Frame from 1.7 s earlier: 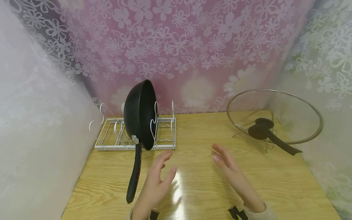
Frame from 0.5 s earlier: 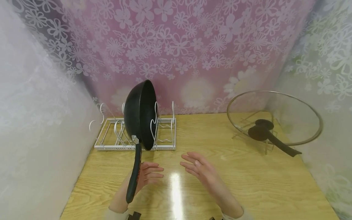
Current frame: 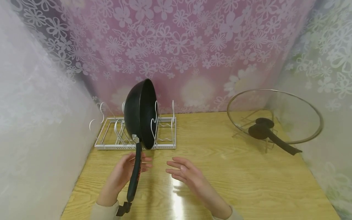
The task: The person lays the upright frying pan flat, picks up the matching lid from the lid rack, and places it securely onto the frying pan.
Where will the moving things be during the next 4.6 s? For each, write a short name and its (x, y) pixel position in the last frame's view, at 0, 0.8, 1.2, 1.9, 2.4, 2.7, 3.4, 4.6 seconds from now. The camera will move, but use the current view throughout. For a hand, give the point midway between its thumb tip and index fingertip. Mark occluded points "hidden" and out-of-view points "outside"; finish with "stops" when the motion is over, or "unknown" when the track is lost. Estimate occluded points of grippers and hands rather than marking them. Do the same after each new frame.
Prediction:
left hand: (144, 154) (140, 150) (140, 149) (142, 149) (146, 149) (145, 148) (147, 148) (148, 146)
right hand: (179, 162) (156, 168) (144, 171) (135, 170) (135, 168) (134, 168) (135, 169) (132, 173)

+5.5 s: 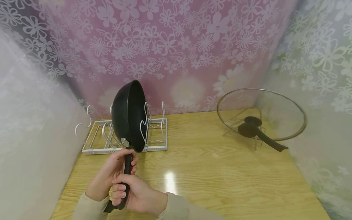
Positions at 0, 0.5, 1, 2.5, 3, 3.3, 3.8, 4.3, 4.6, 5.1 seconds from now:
black frying pan: (129, 119) (128, 119) (129, 119) (127, 114) (126, 112) (125, 111) (123, 109) (122, 106) (121, 105) (118, 100)
right hand: (123, 183) (123, 184) (124, 184) (126, 185) (126, 187) (126, 189) (125, 191) (123, 193) (122, 193) (118, 194)

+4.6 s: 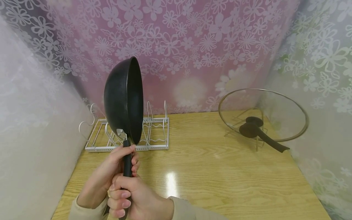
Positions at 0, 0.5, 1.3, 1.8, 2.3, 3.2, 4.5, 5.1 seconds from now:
black frying pan: (124, 103) (122, 98) (120, 93) (120, 90) (122, 91) (126, 91) (132, 92) (135, 95)
left hand: (140, 149) (137, 148) (135, 150) (135, 150) (137, 152) (144, 149) (151, 148) (153, 147)
right hand: (124, 188) (121, 189) (118, 192) (118, 193) (120, 194) (123, 193) (127, 191) (128, 186)

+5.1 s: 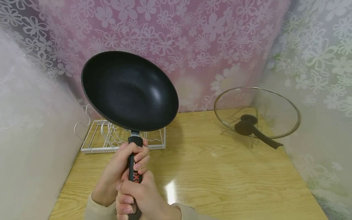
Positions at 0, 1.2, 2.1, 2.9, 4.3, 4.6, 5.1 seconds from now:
black frying pan: (130, 94) (139, 95) (140, 97) (141, 98) (148, 103) stops
right hand: (124, 185) (129, 186) (135, 184) (133, 187) (142, 195) (159, 176) (189, 131)

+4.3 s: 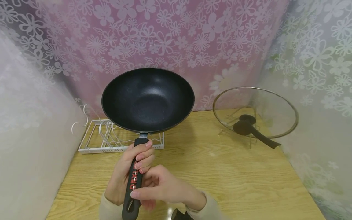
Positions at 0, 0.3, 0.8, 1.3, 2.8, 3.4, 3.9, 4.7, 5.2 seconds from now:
black frying pan: (148, 103) (147, 103) (147, 103) (147, 103) (151, 105) (157, 106) (162, 109) (172, 114) (180, 120)
left hand: (153, 147) (151, 146) (148, 147) (146, 146) (139, 149) (139, 152) (136, 155) (133, 156) (135, 160)
right hand: (142, 195) (159, 176) (188, 131) (202, 95) (198, 93) (205, 96) (213, 102) (225, 118) (233, 127)

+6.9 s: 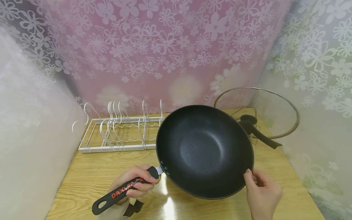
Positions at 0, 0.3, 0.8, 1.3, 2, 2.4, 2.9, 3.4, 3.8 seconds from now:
black frying pan: (203, 152) (203, 156) (201, 157) (198, 157) (197, 159) stops
right hand: (251, 171) (249, 173) (244, 175) (239, 175) (236, 178) stops

